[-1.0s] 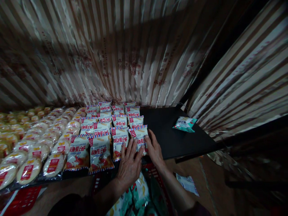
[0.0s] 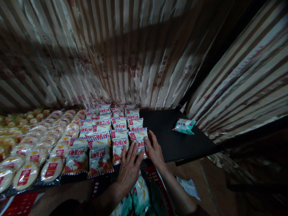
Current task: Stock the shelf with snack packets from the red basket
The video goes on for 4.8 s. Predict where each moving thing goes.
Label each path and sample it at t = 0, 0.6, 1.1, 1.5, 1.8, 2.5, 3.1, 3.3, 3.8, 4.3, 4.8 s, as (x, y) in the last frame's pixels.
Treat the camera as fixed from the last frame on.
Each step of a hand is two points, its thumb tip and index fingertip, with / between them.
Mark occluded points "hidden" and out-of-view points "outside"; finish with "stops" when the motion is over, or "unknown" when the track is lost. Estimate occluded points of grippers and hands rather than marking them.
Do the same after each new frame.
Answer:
left hand: (139, 162)/(144, 151) (141, 162)/(144, 151) (141, 163)/(145, 151) (141, 163)/(144, 150) (140, 162)/(144, 149) (143, 162)/(144, 147) (131, 113)/(129, 107) (131, 113)/(130, 110) (124, 113)/(122, 111) (125, 122)/(123, 117) (139, 190)/(144, 170)
right hand: (147, 137)/(149, 131) (136, 133)/(138, 123) (130, 130)/(131, 121) (133, 119)/(134, 113) (128, 114)/(130, 108) (125, 110)/(127, 105) (141, 105)/(138, 104) (137, 104)/(133, 106) unknown

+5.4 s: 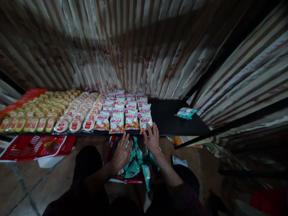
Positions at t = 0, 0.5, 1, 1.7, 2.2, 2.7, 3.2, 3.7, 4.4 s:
teal and white snack packet: (146, 176) (146, 176) (146, 176) (146, 176) (146, 176) (146, 176) (146, 178) (149, 166) (146, 166)
left hand: (129, 150)/(133, 142) (123, 156)/(127, 150) (120, 154)/(122, 149) (121, 157)/(122, 150) (126, 154)/(127, 146) (119, 149)/(120, 143) (123, 162)/(121, 151) (123, 164)/(122, 155) (120, 159)/(118, 149)
right hand: (145, 132)/(147, 123) (145, 135)/(147, 126) (153, 147)/(151, 144) (141, 153)/(142, 146) (142, 152)/(141, 148) (143, 148)/(145, 141) (139, 163)/(143, 149) (146, 169)/(146, 162) (145, 153)/(148, 146)

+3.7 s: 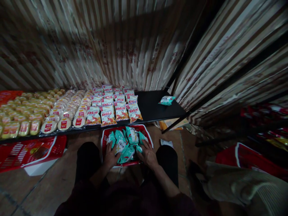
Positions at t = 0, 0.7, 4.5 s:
left hand: (119, 153)/(117, 145) (115, 149)/(113, 141) unknown
right hand: (138, 151)/(138, 146) (136, 139)/(139, 133) (135, 139)/(138, 134)

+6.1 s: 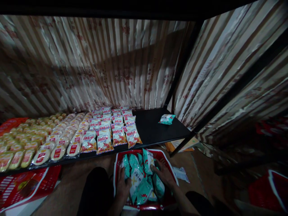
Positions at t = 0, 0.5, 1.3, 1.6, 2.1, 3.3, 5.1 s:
left hand: (127, 179)/(123, 168) (127, 178)/(122, 169) (130, 174)/(126, 167) (130, 175)/(126, 167) (128, 179)/(126, 170) (136, 181)/(133, 167) (153, 185)/(146, 173)
right hand: (153, 165)/(156, 159) (149, 164)/(152, 159) (143, 167)/(143, 154) (147, 163)/(148, 154) unknown

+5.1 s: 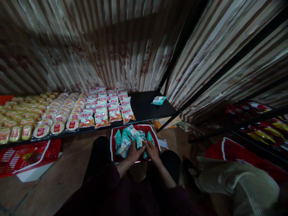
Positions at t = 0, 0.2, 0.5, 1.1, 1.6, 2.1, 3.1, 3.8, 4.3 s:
teal and white snack packet: (140, 142) (138, 143) (139, 142) (150, 135) (151, 134) (150, 132) (151, 114) (148, 115) (153, 108)
left hand: (143, 147)/(138, 141) (139, 143)/(137, 142) (138, 140)/(136, 141) (138, 140)/(139, 137) (143, 140)/(140, 133) (141, 133)/(139, 131) (145, 108)/(144, 109) (145, 102)/(145, 105) (147, 107)/(141, 104)
right hand: (145, 141)/(143, 140) (146, 143)/(143, 140) (141, 150)/(141, 138) (149, 135)/(150, 132) (151, 133)/(148, 131) (155, 131)/(151, 131) (157, 112)/(151, 111) (156, 116)/(149, 113) (156, 112)/(157, 108)

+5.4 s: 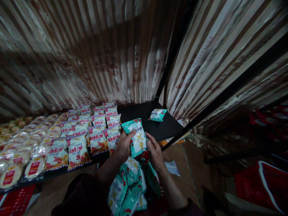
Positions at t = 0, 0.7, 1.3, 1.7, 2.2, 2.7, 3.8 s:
teal and white snack packet: (136, 137) (137, 134) (144, 134) (143, 132) (145, 128) (140, 129) (142, 126)
left hand: (137, 129)/(136, 129) (139, 132)/(137, 132) (142, 139)/(137, 134) (140, 139)/(136, 132) (144, 141)/(142, 130) (145, 133)/(141, 127) (140, 132)/(138, 126)
right hand: (147, 141)/(145, 134) (147, 139)/(145, 134) (150, 136)/(148, 134) (151, 135)/(149, 132) (152, 135)/(153, 130) (150, 140)/(145, 133) (147, 138)/(147, 132)

